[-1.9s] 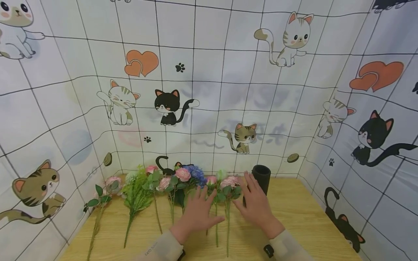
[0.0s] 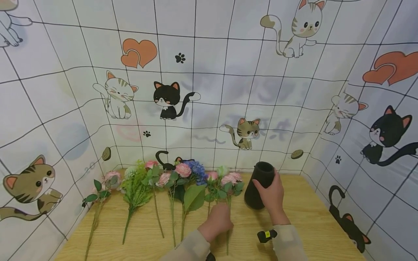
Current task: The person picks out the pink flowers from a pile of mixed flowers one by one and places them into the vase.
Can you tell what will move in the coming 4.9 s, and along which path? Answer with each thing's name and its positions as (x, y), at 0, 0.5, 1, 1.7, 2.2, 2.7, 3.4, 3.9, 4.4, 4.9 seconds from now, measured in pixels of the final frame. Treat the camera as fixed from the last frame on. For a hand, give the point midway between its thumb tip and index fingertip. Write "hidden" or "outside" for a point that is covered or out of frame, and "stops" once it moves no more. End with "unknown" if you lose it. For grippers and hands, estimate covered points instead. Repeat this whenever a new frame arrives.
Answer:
pink flower stem with two blooms and dark leaves: (231, 194) (230, 193) (229, 190) (230, 173) (231, 165) (238, 165) (248, 171) (250, 173) (251, 173) (267, 166)
left hand: (230, 223) (227, 222) (225, 219) (227, 199) (228, 190) (236, 191) (244, 197) (245, 199) stops
right hand: (267, 174) (266, 174) (266, 174) (269, 172) (269, 168) (254, 171) (248, 177) (248, 178) (248, 177) (263, 171)

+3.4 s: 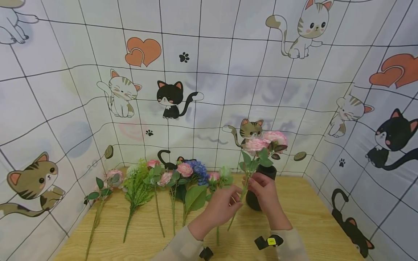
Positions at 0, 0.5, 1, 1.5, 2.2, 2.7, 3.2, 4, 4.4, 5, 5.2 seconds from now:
pink flower stem with two blooms and dark leaves: (251, 172) (253, 174) (253, 174) (270, 167) (316, 165) (339, 166) (319, 164) (299, 161) (288, 161) (280, 162) (276, 165)
left hand: (246, 199) (247, 200) (246, 200) (249, 200) (255, 192) (261, 189) stops
right hand: (250, 179) (250, 179) (250, 178) (266, 172) (304, 165) (321, 160) (305, 163) (289, 164) (281, 164) (276, 167) (277, 163)

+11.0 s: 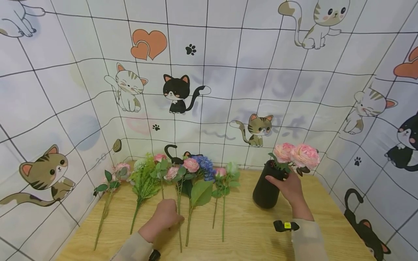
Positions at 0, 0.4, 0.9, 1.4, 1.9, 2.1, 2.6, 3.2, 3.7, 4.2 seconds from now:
pink flower stem with two blooms and a bud: (180, 184) (179, 183) (178, 179) (177, 173) (177, 167) (179, 165) (192, 165) (202, 170) (215, 180) (218, 184)
left hand: (181, 219) (173, 212) (171, 207) (171, 206) (172, 198) (174, 197) (188, 202) (198, 206) (205, 214) (209, 220)
right hand: (277, 170) (277, 169) (277, 170) (284, 171) (281, 180) (276, 187) (261, 191) (237, 184) (218, 190) (219, 191)

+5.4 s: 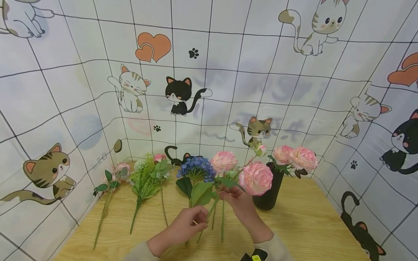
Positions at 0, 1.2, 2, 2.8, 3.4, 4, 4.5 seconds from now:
pink flower stem with two blooms and a bud: (225, 188) (281, 167) (331, 169) (353, 170) (364, 171) (348, 168) (346, 168)
left hand: (212, 222) (237, 211) (258, 190) (265, 183) (268, 182) stops
right hand: (222, 194) (276, 166) (323, 163) (339, 165) (349, 165) (336, 162) (333, 162)

